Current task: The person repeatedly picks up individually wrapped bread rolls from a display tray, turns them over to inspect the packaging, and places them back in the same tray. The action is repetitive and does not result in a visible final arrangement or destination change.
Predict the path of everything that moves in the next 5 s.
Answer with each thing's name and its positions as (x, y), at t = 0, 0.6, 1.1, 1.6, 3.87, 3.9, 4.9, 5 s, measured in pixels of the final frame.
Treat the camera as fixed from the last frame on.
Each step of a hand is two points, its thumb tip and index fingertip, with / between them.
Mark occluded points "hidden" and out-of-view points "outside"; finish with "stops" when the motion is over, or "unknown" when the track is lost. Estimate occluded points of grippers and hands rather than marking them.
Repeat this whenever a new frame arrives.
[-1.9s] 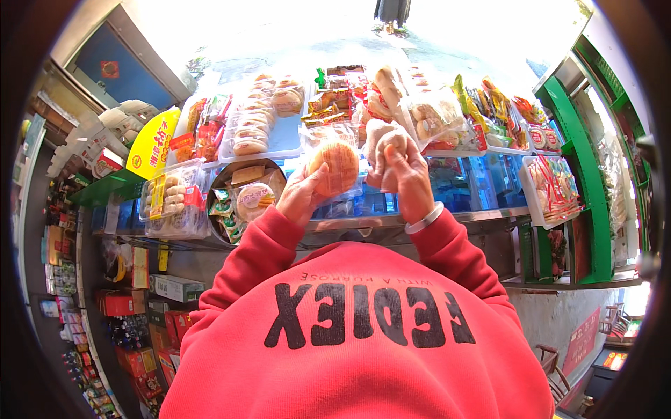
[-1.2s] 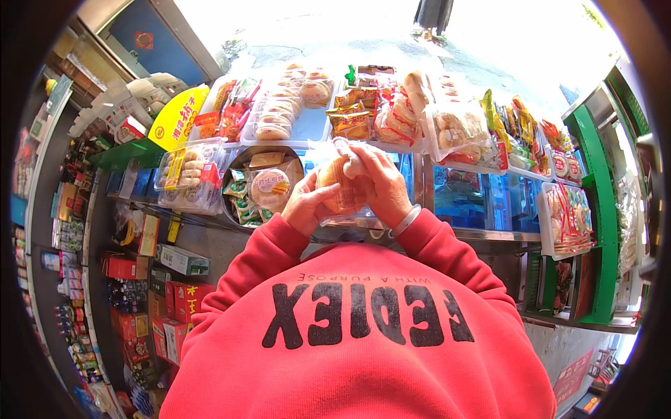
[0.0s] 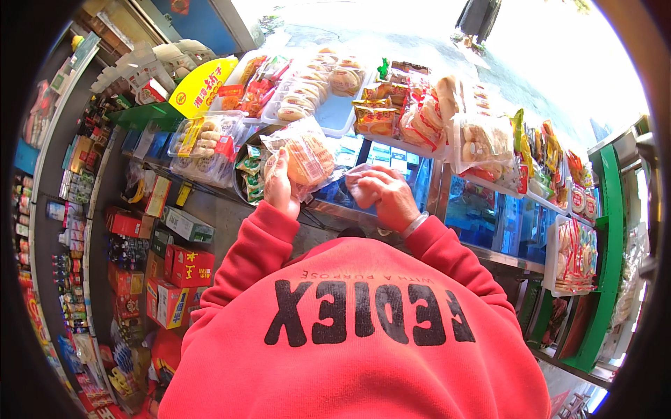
wrapped round bread roll: (305, 159) (355, 161) (341, 174) (347, 178) (348, 171) (348, 172) (372, 156) (369, 157)
small pale wiping cloth: (362, 185) (381, 203) stops
left hand: (279, 150)/(297, 144) (313, 164)/(324, 168) (318, 177)/(319, 164) (316, 172)/(326, 162) (318, 171)/(318, 158) (317, 170)/(318, 158) (338, 201)/(332, 155) (341, 192)/(338, 155)
right hand: (366, 200)/(358, 180) (366, 176)/(365, 158) (375, 163)/(365, 159) (375, 164)/(376, 161) (387, 168)/(383, 163) (386, 173)/(382, 168) (411, 166)/(411, 163) (410, 168)/(410, 166)

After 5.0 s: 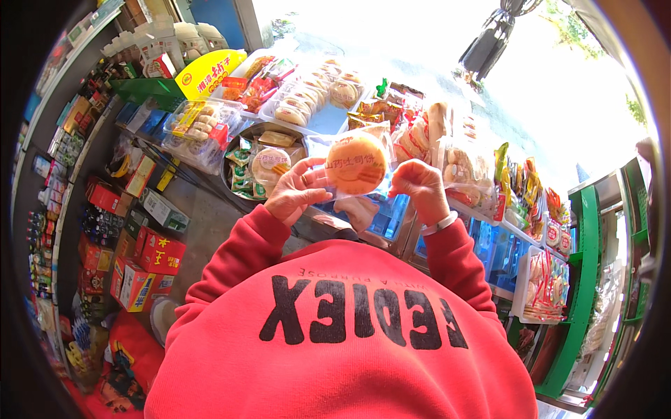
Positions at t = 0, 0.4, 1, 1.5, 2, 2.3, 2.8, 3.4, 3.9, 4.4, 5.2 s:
wrapped round bread roll: (356, 162) (353, 187) (357, 173) (358, 118) (347, 69) (342, 73) (332, 82) (333, 85) (341, 96) stops
left hand: (325, 190)/(327, 157) (335, 190)/(335, 166) (338, 174)/(345, 156) (308, 99)/(315, 97) (318, 90)/(317, 89) (317, 94)/(316, 90) (316, 93)/(310, 96) (317, 88)/(312, 81) (317, 88)/(317, 84) (321, 86)/(318, 86) (328, 92)/(324, 90)
right hand: (392, 179)/(393, 177) (385, 187)/(390, 154) (362, 171)/(363, 152) (369, 120)/(373, 106) (358, 69)/(358, 59) (345, 72)/(352, 64) (333, 84)/(333, 75) (332, 92)/(329, 76) (358, 107)/(356, 99) (355, 102)/(350, 86) (361, 106)/(359, 95)

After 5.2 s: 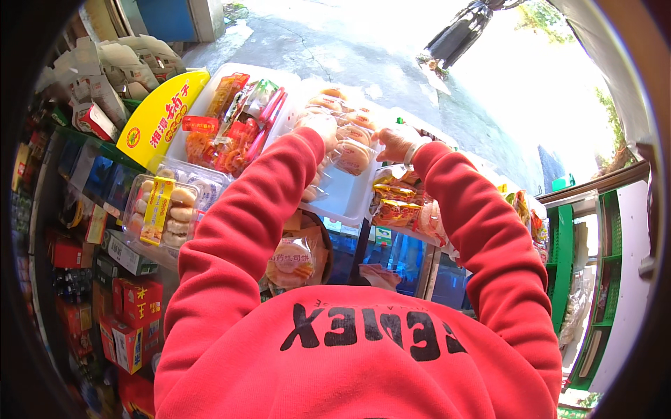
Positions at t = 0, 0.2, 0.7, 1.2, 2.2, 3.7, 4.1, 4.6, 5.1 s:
wrapped round bread roll: (290, 262) (290, 262) (290, 262) (290, 262) (290, 262) (284, 269) (313, 258) (381, 273) (433, 296)
small pale wiping cloth: (380, 277) (380, 277) (380, 277) (380, 277) (364, 277) (363, 276) (365, 276) (421, 272) (433, 293)
left hand: (333, 140)/(325, 132) (336, 143)/(329, 133) (332, 140)/(325, 131) (327, 132)/(330, 128) (277, 252)/(247, 239) (290, 260)/(273, 235) (299, 245)/(292, 231) (356, 257)/(362, 242) (429, 298)/(433, 263)
right hand: (376, 160)/(370, 142) (379, 152)/(381, 151) (384, 149)/(380, 148) (384, 159)/(378, 145) (373, 286)/(361, 271) (373, 282)/(361, 271) (375, 282)/(361, 272) (414, 284)/(419, 267) (425, 304)/(443, 292)

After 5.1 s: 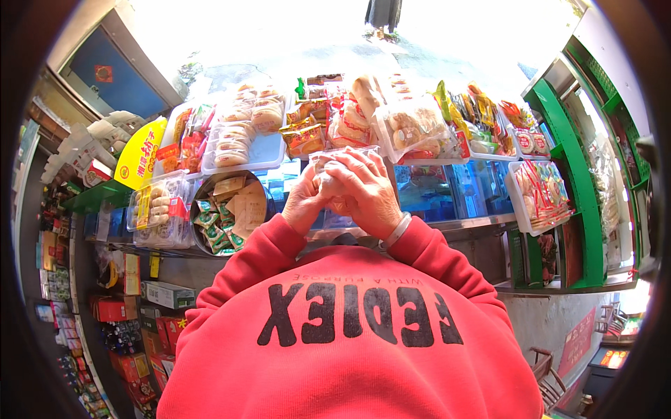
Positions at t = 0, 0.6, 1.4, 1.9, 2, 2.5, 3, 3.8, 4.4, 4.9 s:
wrapped round bread roll: (331, 180) (334, 191) (359, 195) (367, 162) (368, 157) (364, 146) (357, 148) (374, 172) (384, 158) (362, 179)
small pale wiping cloth: (330, 178) (329, 173) (382, 175) (337, 204) (336, 205) (372, 188) (430, 193) (398, 211) (388, 212) (403, 199)
left hand: (336, 188)/(332, 157) (320, 174)/(331, 163) (347, 181)/(358, 171) (344, 152)/(370, 170) (344, 146)/(374, 171) (349, 142)/(372, 126) (341, 144)/(358, 125) (349, 158)/(373, 167) (364, 168)/(382, 154) (360, 182)/(376, 156)
right hand: (336, 196)/(331, 169) (350, 184)/(342, 160) (376, 196)/(374, 168) (334, 214)/(329, 194) (330, 216)/(326, 199) (367, 205)/(364, 183) (416, 188)/(427, 170) (388, 200)/(401, 191) (368, 211)/(384, 188) (403, 199)/(407, 178)

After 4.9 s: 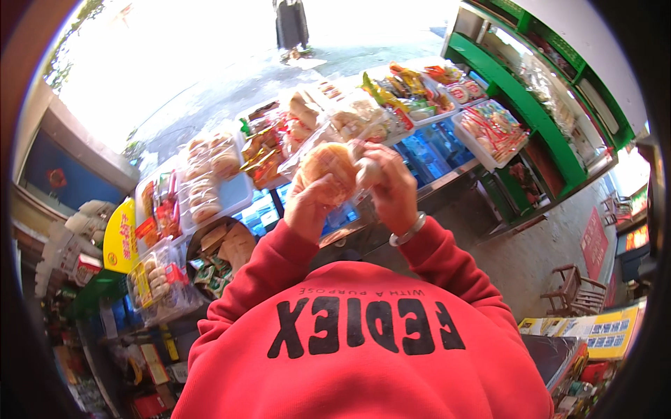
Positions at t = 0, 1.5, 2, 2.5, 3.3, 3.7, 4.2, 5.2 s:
wrapped round bread roll: (327, 173) (275, 229) (270, 246) (268, 256) (228, 243) (220, 247) (234, 243) (245, 242)
small pale wiping cloth: (366, 171) (278, 173) (254, 192) (258, 204) (254, 272) (267, 215) (268, 232) (255, 229)
left hand: (326, 177)/(331, 152) (282, 240)/(266, 213) (276, 258)/(263, 230) (270, 267)/(256, 241) (211, 249)/(224, 232) (201, 256)/(206, 238) (222, 253)/(231, 241) (256, 248)/(233, 230)
right hand: (368, 176)/(363, 156) (288, 178)/(271, 168) (263, 199)/(253, 184) (263, 211)/(253, 192) (271, 272)/(253, 274) (274, 228)/(260, 216) (272, 238)/(253, 221) (262, 238)/(242, 216)

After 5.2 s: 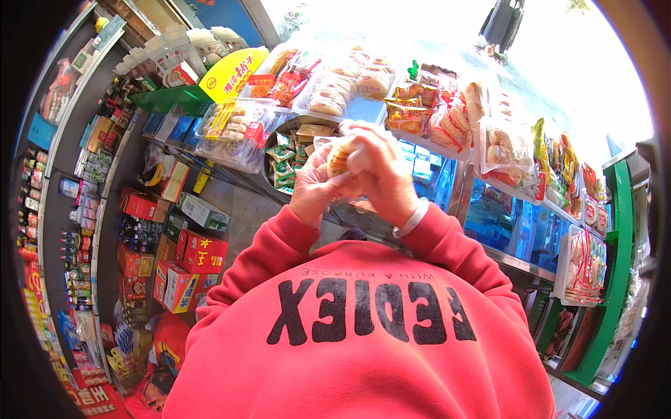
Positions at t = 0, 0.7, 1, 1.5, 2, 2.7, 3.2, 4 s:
wrapped round bread roll: (341, 159) (319, 146) (333, 157) (335, 185) (337, 163) (323, 158) (299, 167) (263, 160)
small pale wiping cloth: (360, 157) (377, 170) (369, 190) (380, 189) (377, 139) (371, 141) (335, 198) (299, 161)
left hand: (346, 172)/(340, 141) (312, 158)/(314, 141) (329, 171)/(330, 152) (323, 176)/(333, 155) (325, 162)/(323, 141) (307, 161)/(307, 144) (275, 169)/(292, 156) (235, 173)/(245, 156)
right hand: (359, 170)/(360, 137) (375, 161)/(377, 136) (360, 167)/(365, 154) (366, 181)/(361, 163) (373, 159)/(374, 122) (372, 157)/(365, 131) (341, 194)/(331, 186) (287, 134)/(286, 136)

